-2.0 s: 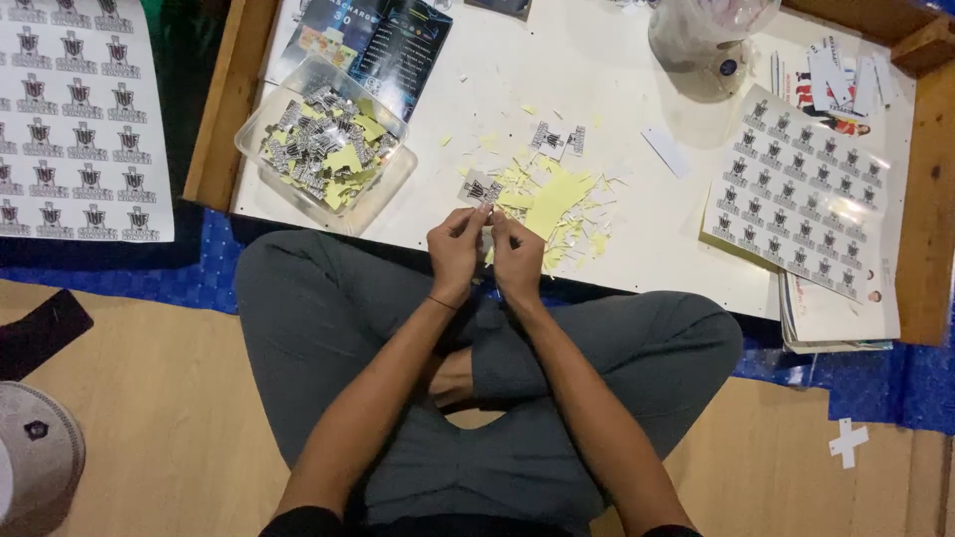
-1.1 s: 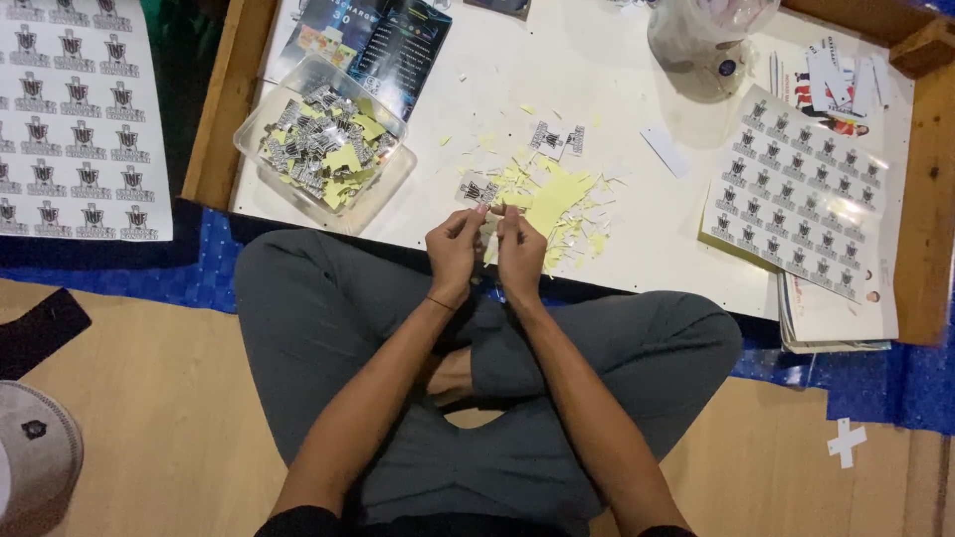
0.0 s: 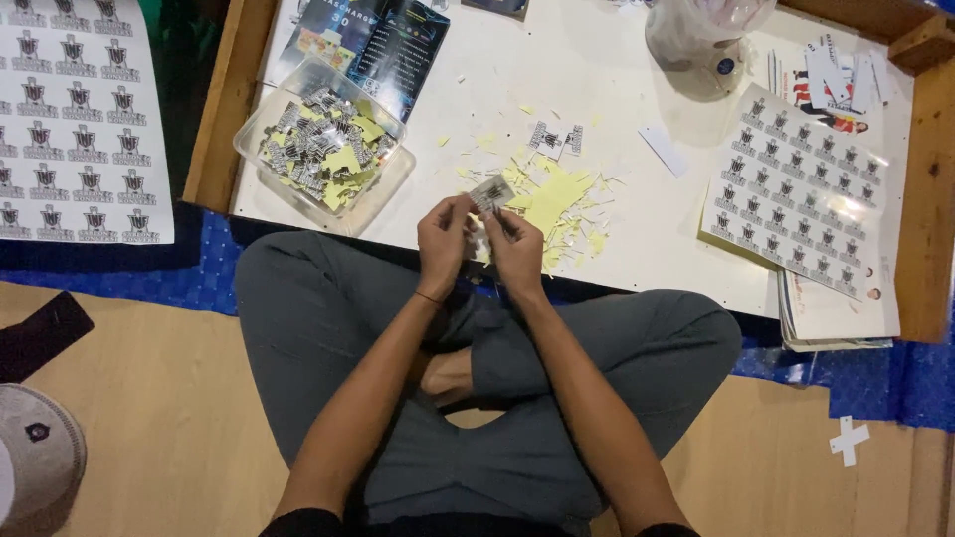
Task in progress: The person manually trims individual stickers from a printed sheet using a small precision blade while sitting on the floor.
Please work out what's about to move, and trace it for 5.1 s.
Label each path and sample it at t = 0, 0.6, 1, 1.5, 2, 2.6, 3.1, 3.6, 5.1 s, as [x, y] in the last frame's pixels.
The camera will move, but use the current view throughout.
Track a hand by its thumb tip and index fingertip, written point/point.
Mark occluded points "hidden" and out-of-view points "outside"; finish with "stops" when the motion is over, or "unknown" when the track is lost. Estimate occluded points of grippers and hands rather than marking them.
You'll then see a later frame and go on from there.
small dark precision blade: [503, 221] [505, 224] [510, 221] [508, 222] [508, 222] [513, 220] [508, 220] [487, 212] [527, 212]
left hand: [468, 198]/[477, 210] [479, 206]/[476, 203] [486, 207]/[486, 204] [477, 203]/[483, 207] [476, 207]/[483, 208] [481, 210]/[484, 207] [481, 205]/[482, 203] [468, 196]/[477, 197] [484, 203]/[485, 204]
right hand: [485, 218]/[482, 219] [485, 215]/[484, 214] [491, 213]/[487, 217] [486, 212]/[484, 220] [490, 214]/[486, 220] [495, 214]/[492, 224] [489, 212]/[487, 219] [487, 211]/[472, 223] [508, 205]/[506, 222]

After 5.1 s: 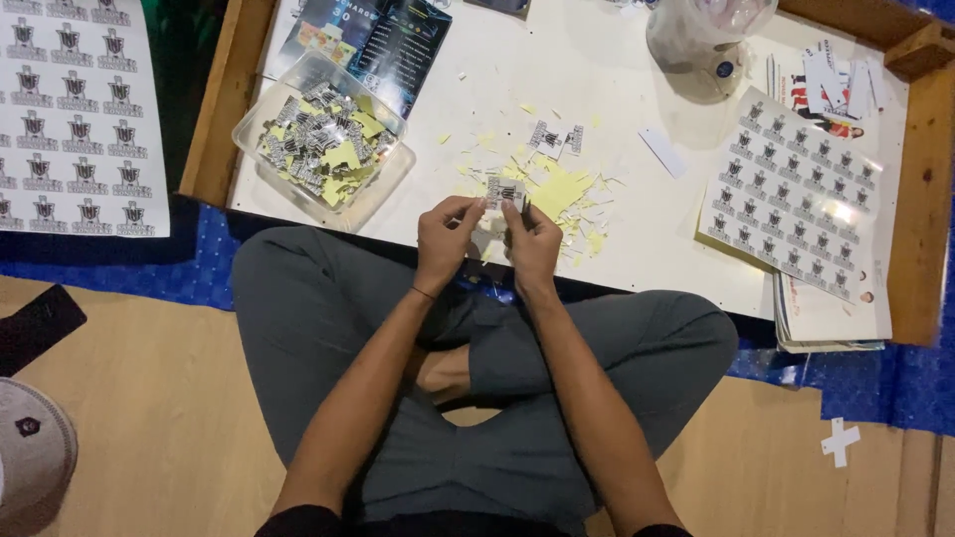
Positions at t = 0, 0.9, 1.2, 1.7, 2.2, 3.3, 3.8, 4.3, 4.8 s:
black and white logo sticker: [506, 192] [491, 189] [495, 191] [495, 191] [488, 183] stops
small dark precision blade: [527, 212] [485, 216] [486, 216] [486, 216] [488, 210] [519, 209] [489, 210] stops
right hand: [508, 205]/[506, 222] [487, 216]/[476, 226] [486, 214]/[478, 230] [486, 213]/[482, 240] [493, 210]/[480, 218] [503, 199]/[496, 214] [493, 202]/[488, 240] [496, 204]/[494, 242] [494, 202]/[493, 247]

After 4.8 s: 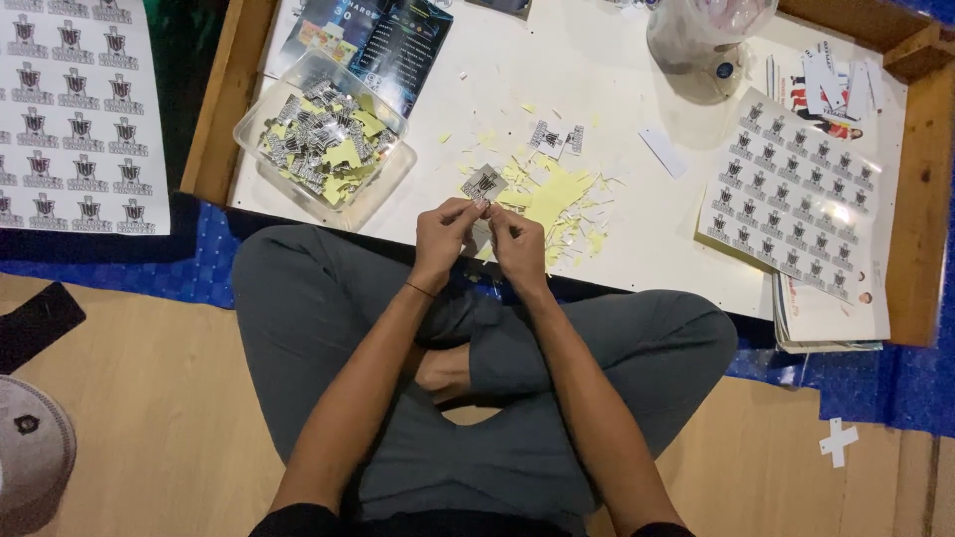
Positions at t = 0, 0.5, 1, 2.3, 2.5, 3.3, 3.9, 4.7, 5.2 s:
small dark precision blade: [491, 210] [491, 212] [492, 210] [511, 214] [490, 204] [492, 207] [512, 217] [505, 236] [504, 235]
right hand: [493, 201]/[492, 246] [494, 206]/[494, 248] [495, 203]/[495, 245] [490, 206]/[488, 211] [499, 199]/[486, 232] [494, 201]/[489, 239] [496, 201]/[483, 219] [499, 208]/[487, 231] [496, 212]/[487, 235]

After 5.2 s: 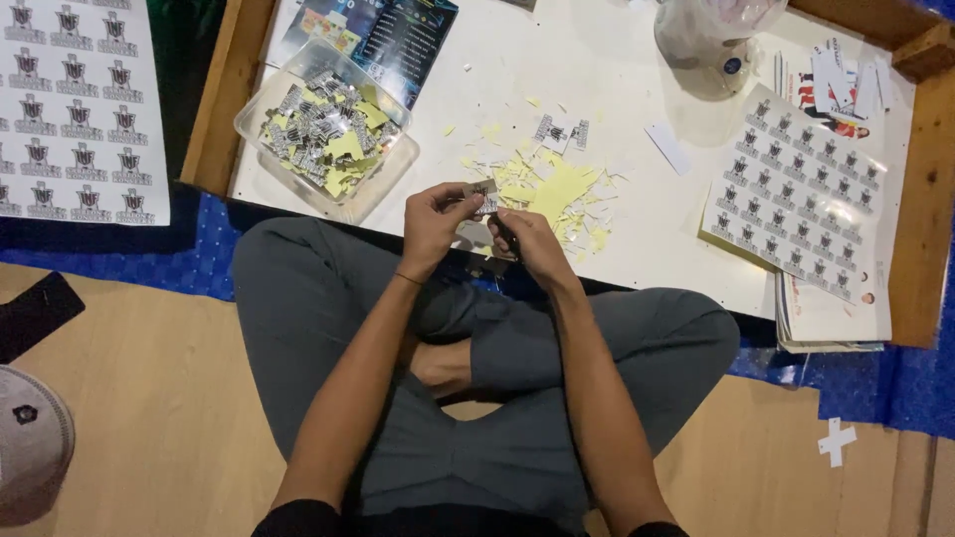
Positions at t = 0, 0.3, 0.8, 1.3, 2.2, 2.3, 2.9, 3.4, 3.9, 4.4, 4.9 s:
black and white logo sticker: [482, 198] [482, 196] [482, 196] [480, 196] [485, 203] [487, 203] [463, 192] [479, 192] stops
small dark precision blade: [506, 233] [494, 217] [492, 217] [495, 217] [520, 210] [520, 209] [532, 213] [503, 210] [495, 206] stops
left hand: [480, 200]/[474, 189] [483, 199]/[476, 191] [481, 200]/[474, 191] [478, 200]/[470, 185] [486, 199]/[478, 192] [488, 201]/[484, 199] [467, 188]/[463, 173] [490, 202]/[479, 170] [479, 194]/[477, 178] stops
right hand: [497, 210]/[488, 233] [494, 213]/[483, 223] [498, 211]/[486, 223] [499, 207]/[496, 233] [500, 206]/[500, 202] [503, 208]/[500, 203] [512, 207]/[513, 212] [512, 195]/[495, 221] [501, 200]/[488, 226] stops

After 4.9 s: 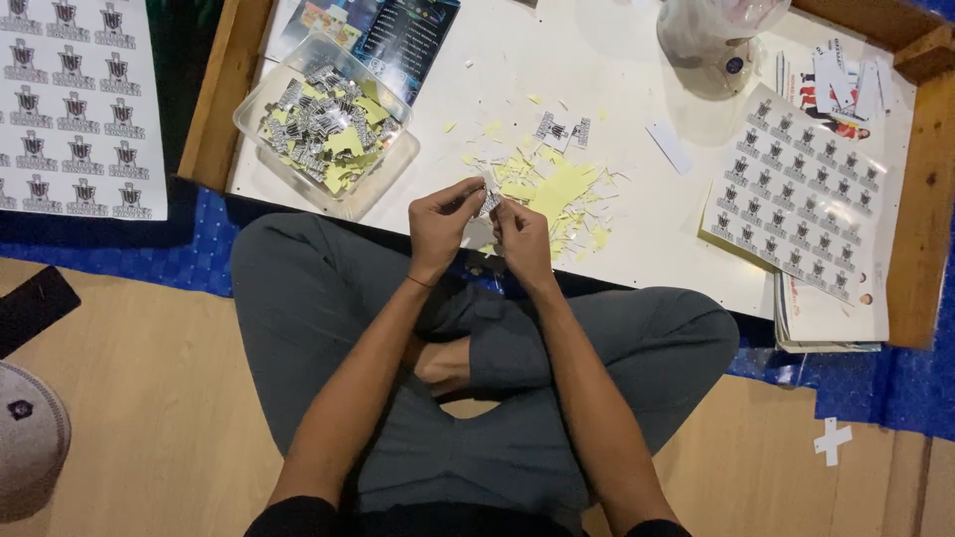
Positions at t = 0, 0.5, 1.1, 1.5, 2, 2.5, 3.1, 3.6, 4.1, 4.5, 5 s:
black and white logo sticker: [488, 194] [488, 195] [486, 197] [484, 198] [488, 204] [491, 204] [493, 207] [492, 197] [482, 194] [470, 184] [472, 188]
small dark precision blade: [497, 207] [497, 207] hidden hidden hidden hidden hidden [513, 206] [523, 201] [495, 198] [490, 203]
left hand: [485, 195]/[479, 176] [487, 197]/[481, 179] [480, 193]/[474, 176] [480, 193]/[471, 178] [487, 195]/[478, 179] [493, 199]/[483, 183] [493, 203]/[484, 189] [488, 203]/[494, 183] [491, 195]/[484, 217] [473, 188]/[473, 207] [480, 193]/[479, 204]
right hand: [503, 197]/[491, 228] [503, 195]/[492, 227] [501, 198]/[493, 229] [503, 197]/[493, 231] [505, 201]/[490, 229] [507, 202]/[486, 219] [505, 198]/[493, 231] [496, 195]/[493, 201] [506, 198]/[502, 202] [512, 192]/[486, 204] [497, 199]/[485, 225]

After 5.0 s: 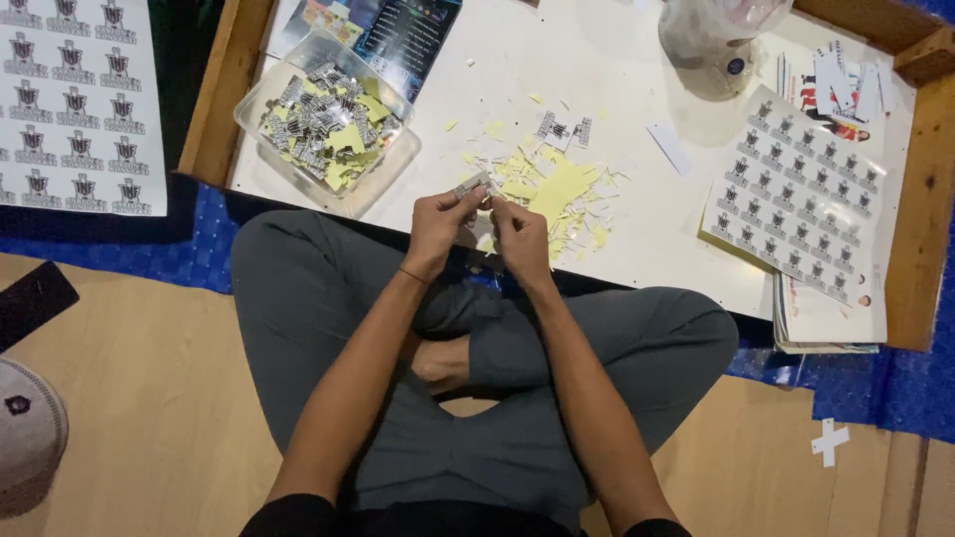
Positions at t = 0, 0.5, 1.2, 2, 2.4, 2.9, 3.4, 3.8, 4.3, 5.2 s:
black and white logo sticker: [473, 186] [473, 186] [485, 193] [480, 179] [482, 182] [481, 184] [480, 184] [483, 187] [479, 186] [491, 176]
small dark precision blade: [491, 201] [493, 203] [515, 205] [495, 198] [494, 205] [493, 208] [493, 205] [495, 206] [496, 207] [498, 198]
right hand: [498, 197]/[486, 223] [496, 192]/[491, 233] [497, 202]/[497, 202] [497, 196]/[492, 224] [497, 202]/[488, 220] [493, 205]/[486, 220] [499, 201]/[489, 213] [497, 200]/[489, 220] [500, 203]/[491, 216] [509, 197]/[495, 205]

